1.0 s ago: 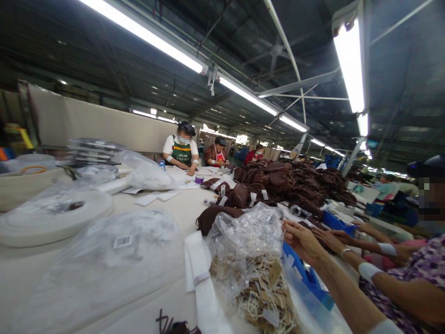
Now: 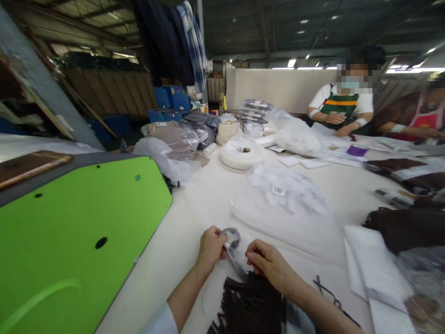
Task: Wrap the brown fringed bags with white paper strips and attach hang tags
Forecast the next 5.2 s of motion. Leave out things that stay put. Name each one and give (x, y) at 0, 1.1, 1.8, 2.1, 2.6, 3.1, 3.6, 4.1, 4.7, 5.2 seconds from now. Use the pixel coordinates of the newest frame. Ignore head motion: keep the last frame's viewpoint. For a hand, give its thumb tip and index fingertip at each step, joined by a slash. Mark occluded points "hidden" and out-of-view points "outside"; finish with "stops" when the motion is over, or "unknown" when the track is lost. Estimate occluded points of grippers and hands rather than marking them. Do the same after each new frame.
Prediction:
brown fringed bag: (268, 314) (260, 308) (259, 307) (258, 306) (257, 304) (259, 307) (257, 304) (250, 302) (248, 300) (247, 297)
left hand: (225, 234)/(226, 238) (233, 255)/(239, 261) (239, 270)/(242, 265) (240, 270)/(243, 264) (239, 268)/(242, 263) (243, 277)/(245, 279) (237, 277)/(244, 281) (234, 274)/(246, 265) (235, 272)/(242, 278) (234, 273)/(245, 259)
right hand: (249, 253)/(250, 258) (253, 261)/(253, 267) (253, 259)/(253, 265) (253, 261)/(253, 269) (248, 262)/(252, 275) (249, 265)/(251, 276) (247, 262)/(246, 271) (243, 266)/(238, 276) (242, 266)/(243, 281) (242, 270)/(244, 282)

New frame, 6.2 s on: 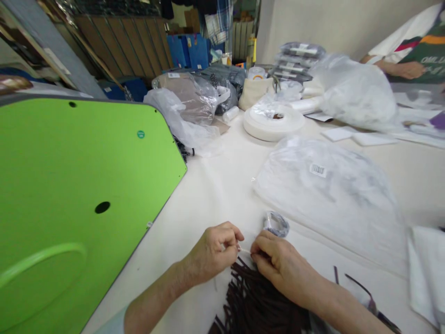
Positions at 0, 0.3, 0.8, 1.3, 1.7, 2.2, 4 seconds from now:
hang tag with string: hidden hidden hidden hidden hidden (321, 298) (218, 257)
left hand: (235, 251)/(231, 259) (243, 238)/(240, 244) (261, 257)/(260, 253) (253, 260)/(252, 259) (254, 253)/(247, 250) (253, 252)/(249, 250) (226, 291)/(226, 269)
right hand: (257, 255)/(253, 262) (261, 252)/(257, 260) (264, 253)/(260, 260) (284, 256)/(268, 257) (289, 250)/(287, 260) (264, 258)/(282, 264) (272, 268)/(264, 257)

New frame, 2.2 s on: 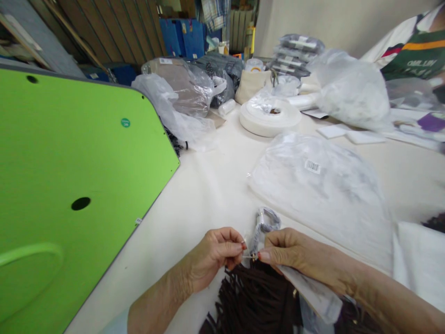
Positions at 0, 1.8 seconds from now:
hang tag with string: (314, 295) (211, 254)
left hand: (247, 249)/(243, 246) (218, 289)/(219, 266)
right hand: (258, 255)/(276, 261) (266, 265)/(258, 254)

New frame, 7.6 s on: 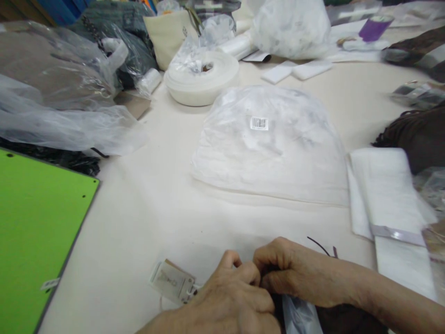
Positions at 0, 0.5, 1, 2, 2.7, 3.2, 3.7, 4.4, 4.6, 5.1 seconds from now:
brown fringed bag: (299, 319) (294, 320) (294, 329) (296, 330) outside outside outside outside outside outside
left hand: (274, 332)/(258, 330) (264, 320)/(252, 315) (236, 313)/(263, 273) outside (287, 313)/(319, 302) unknown
right hand: (273, 289)/(263, 298) (263, 281)/(254, 288) (282, 264)/(265, 257) (321, 332)/(309, 323) (320, 330)/outside outside/(300, 301) outside outside outside outside

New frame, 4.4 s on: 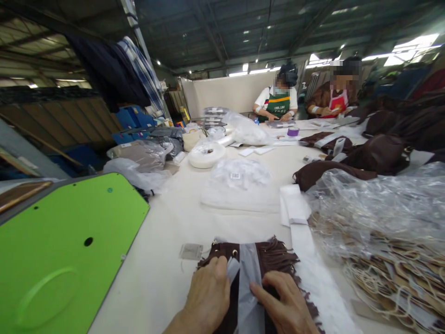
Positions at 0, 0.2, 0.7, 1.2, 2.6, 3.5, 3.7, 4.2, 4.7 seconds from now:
brown fringed bag: (249, 283) (248, 286) (247, 284) (244, 278) (248, 296) (247, 313) (248, 310) (246, 316) (255, 317)
left hand: (221, 280)/(228, 276) (222, 278)/(227, 275) (228, 283)/(229, 278) (251, 288)/(242, 292) (229, 244)/(229, 244) (206, 330)/(203, 325) (206, 333)/(204, 320) (198, 328)/(189, 298) outside/(253, 332)
right hand: (268, 294)/(252, 285) (265, 296)/(251, 287) (252, 276)/(259, 269) (249, 284)/(251, 273) (243, 255)/(243, 260) (240, 250)/(247, 255) (238, 252)/(247, 256) stops

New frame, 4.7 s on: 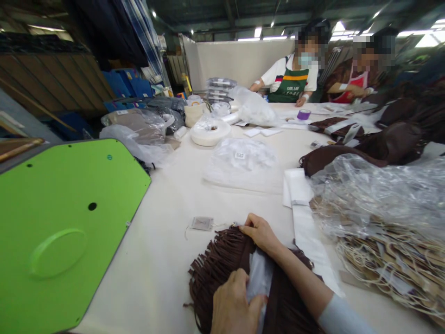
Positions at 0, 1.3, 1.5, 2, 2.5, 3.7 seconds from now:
brown fringed bag: (254, 278) (245, 276) (247, 273) (245, 292) (247, 288) (245, 307)
left hand: (254, 297)/(251, 289) (261, 299)/(262, 283) (258, 295)/(256, 276) (202, 312)/(194, 283) (219, 260)/(214, 252) outside/(230, 330)
right hand: (241, 228)/(247, 230) (219, 240)/(218, 225) (223, 233)/(222, 224) (221, 236)/(220, 231) (221, 234)/(220, 232) (220, 229)/(224, 229)

